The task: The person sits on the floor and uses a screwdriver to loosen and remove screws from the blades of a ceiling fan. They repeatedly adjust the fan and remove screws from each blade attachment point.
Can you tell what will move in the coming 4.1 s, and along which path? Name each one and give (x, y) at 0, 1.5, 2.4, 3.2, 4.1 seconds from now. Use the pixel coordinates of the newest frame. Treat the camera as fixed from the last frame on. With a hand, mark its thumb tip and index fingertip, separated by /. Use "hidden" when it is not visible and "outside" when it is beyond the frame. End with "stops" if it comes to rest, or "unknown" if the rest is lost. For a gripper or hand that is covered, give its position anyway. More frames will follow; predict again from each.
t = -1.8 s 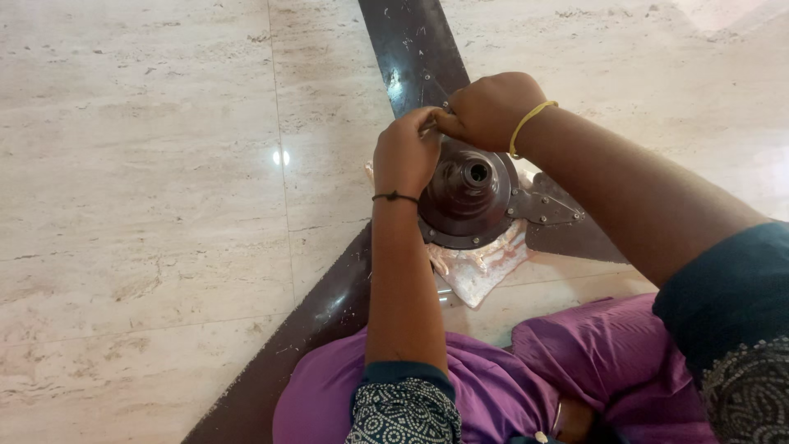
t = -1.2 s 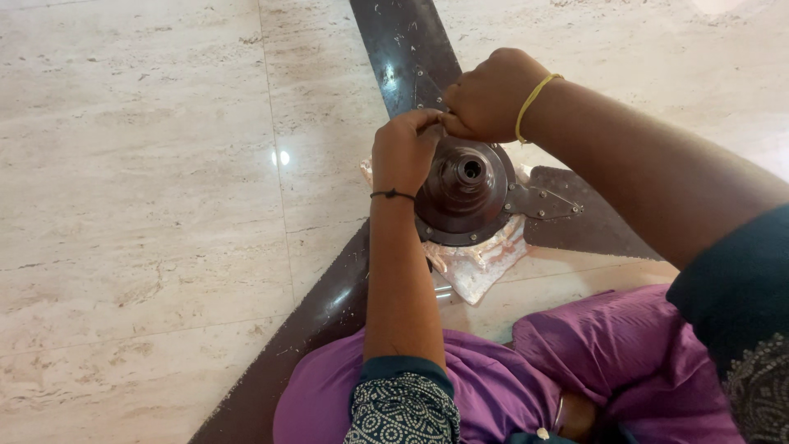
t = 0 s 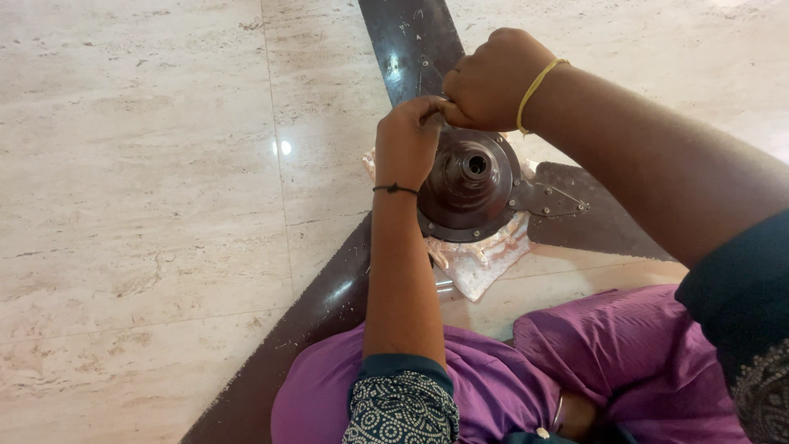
black-handled screwdriver: hidden hidden hidden (518, 147) outside
left hand: (438, 114)/(446, 104) (454, 119)/(451, 107) (436, 134)/(438, 127) (476, 128)/(464, 112) (520, 324)/(488, 286)
right hand: (439, 110)/(478, 99) (446, 112)/(484, 110) (460, 139)/(465, 131) (543, 152)/(539, 161) (722, 343)/(660, 293)

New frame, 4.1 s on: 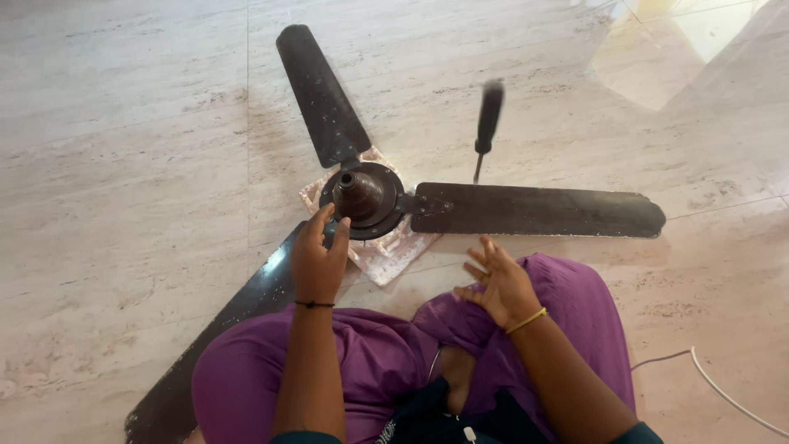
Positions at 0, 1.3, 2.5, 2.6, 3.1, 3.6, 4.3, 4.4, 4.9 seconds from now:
black-handled screwdriver: (486, 130) (437, 253) hidden hidden hidden hidden hidden hidden hidden
left hand: (347, 222)/(331, 206) (429, 265)/(440, 283) (435, 282)/(448, 282) (435, 278)/(446, 282) (434, 277)/(443, 280) (415, 273)/(439, 283) (398, 292)/(420, 308) (407, 280)/(426, 297) (428, 284)/(428, 287)
right hand: (491, 237)/(480, 233) (416, 248)/(421, 235) (438, 248)/(445, 271) (439, 245)/(442, 267) (424, 249)/(423, 255) (432, 248)/(440, 274) (435, 282)/(441, 293) (429, 293)/(442, 297) (421, 284)/(443, 283)

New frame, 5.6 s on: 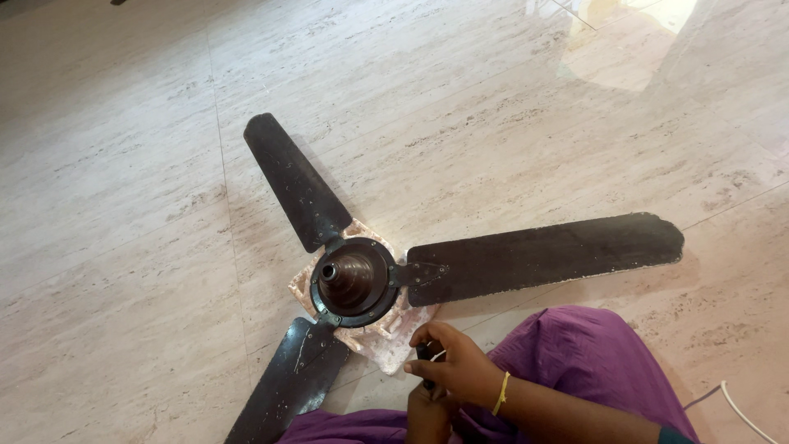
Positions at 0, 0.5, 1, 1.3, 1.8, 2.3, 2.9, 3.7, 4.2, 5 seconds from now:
black-handled screwdriver: (425, 361) (420, 368) (421, 366) (425, 373) (427, 361) (424, 357) (405, 347) (439, 314) (421, 328) (427, 336)
left hand: (454, 391)/(441, 389) (451, 392)/(431, 395) (454, 390)/(434, 395) (453, 381)/(440, 379) (454, 373)/(439, 379) (459, 375)/(437, 381) (439, 364)/(420, 373) (428, 350)/(445, 368) (398, 351)/(402, 347) (405, 351)/(404, 345)
right hand: (410, 365)/(415, 347) (415, 358)/(404, 341) (418, 345)/(405, 336) (412, 358)/(411, 346) (424, 351)/(424, 349) (423, 348)/(411, 333) (420, 339)/(406, 324) (448, 294)/(437, 280) (433, 313)/(424, 305) (435, 324)/(436, 312)

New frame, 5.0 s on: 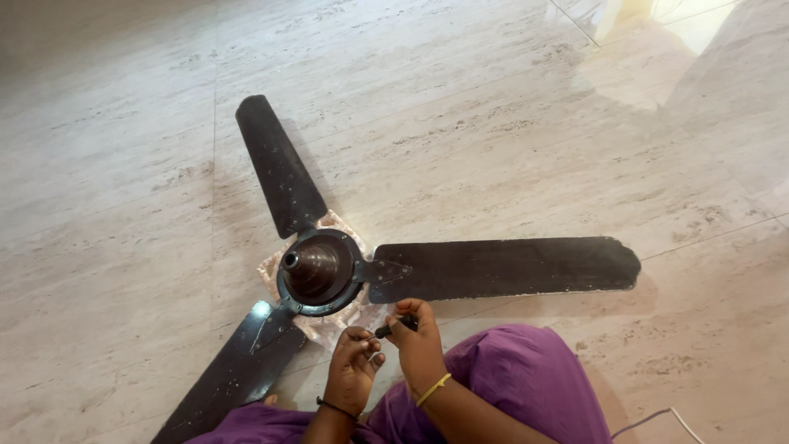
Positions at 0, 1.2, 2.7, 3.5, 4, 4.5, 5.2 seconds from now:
black-handled screwdriver: (385, 331) (379, 370) (363, 356) (408, 372) (438, 387) (436, 379) (386, 390)
left hand: (363, 343)/(363, 337) (288, 421)/(267, 389) (337, 407)/(342, 384) outside outside outside outside
right hand: (393, 321)/(396, 309) (372, 337)/(376, 342) (364, 335)/(368, 329) (400, 350)/(398, 346) (455, 378)/(461, 369) (453, 398)/(451, 391) (381, 367)/(380, 359)

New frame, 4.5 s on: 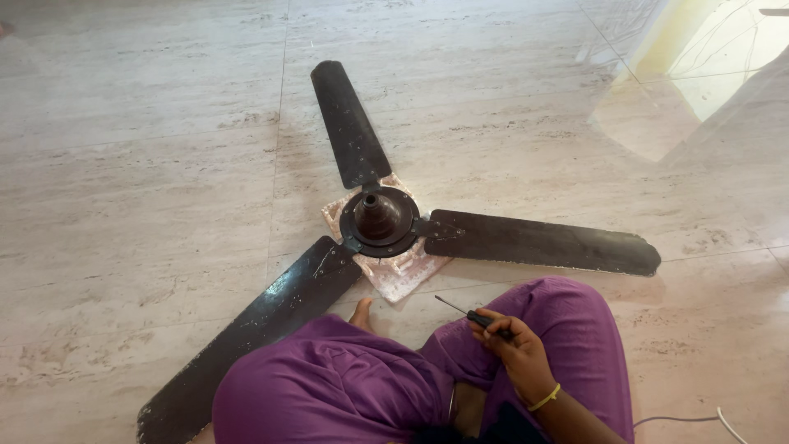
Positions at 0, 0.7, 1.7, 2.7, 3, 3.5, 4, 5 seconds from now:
black-handled screwdriver: (476, 318) (419, 330) (403, 321) stops
left hand: outside (387, 349)/(387, 355) (376, 329)/(374, 321) (382, 303)/(382, 293) (386, 303)/(383, 293) (389, 305)/(385, 294) stops
right hand: (489, 336)/(489, 330) (420, 308)/(415, 305) (415, 309)/(407, 322) (407, 324)/(399, 329) (405, 325)/(397, 329) stops

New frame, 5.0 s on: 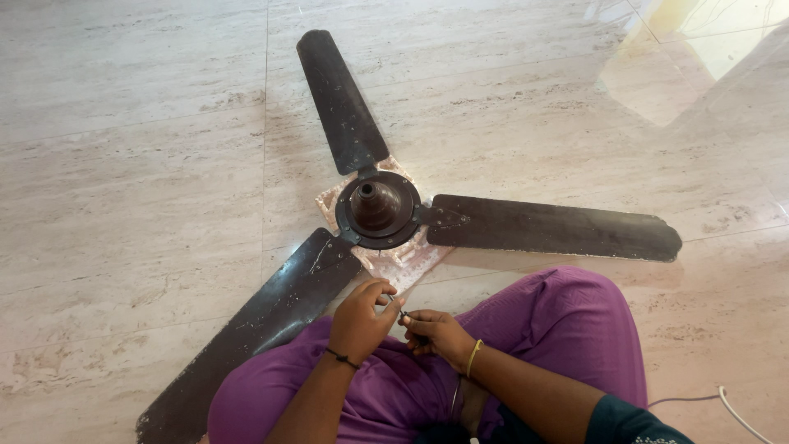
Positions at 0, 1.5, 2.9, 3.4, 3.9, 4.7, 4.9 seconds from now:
black-handled screwdriver: (406, 316) (409, 319) (422, 315) (429, 314) (414, 313) stops
left hand: (402, 302)/(393, 292) (408, 306)/(406, 283) (394, 296)/(381, 300) (397, 297)/(383, 303) (391, 292)/(381, 294) (407, 307)/(403, 293) (407, 309)/(406, 292)
right hand: (408, 319)/(399, 323) (408, 326)/(401, 327) (417, 328)/(419, 314) (428, 326)/(424, 307) (417, 320)/(409, 314) (418, 318)/(402, 324) (417, 317)/(406, 331)

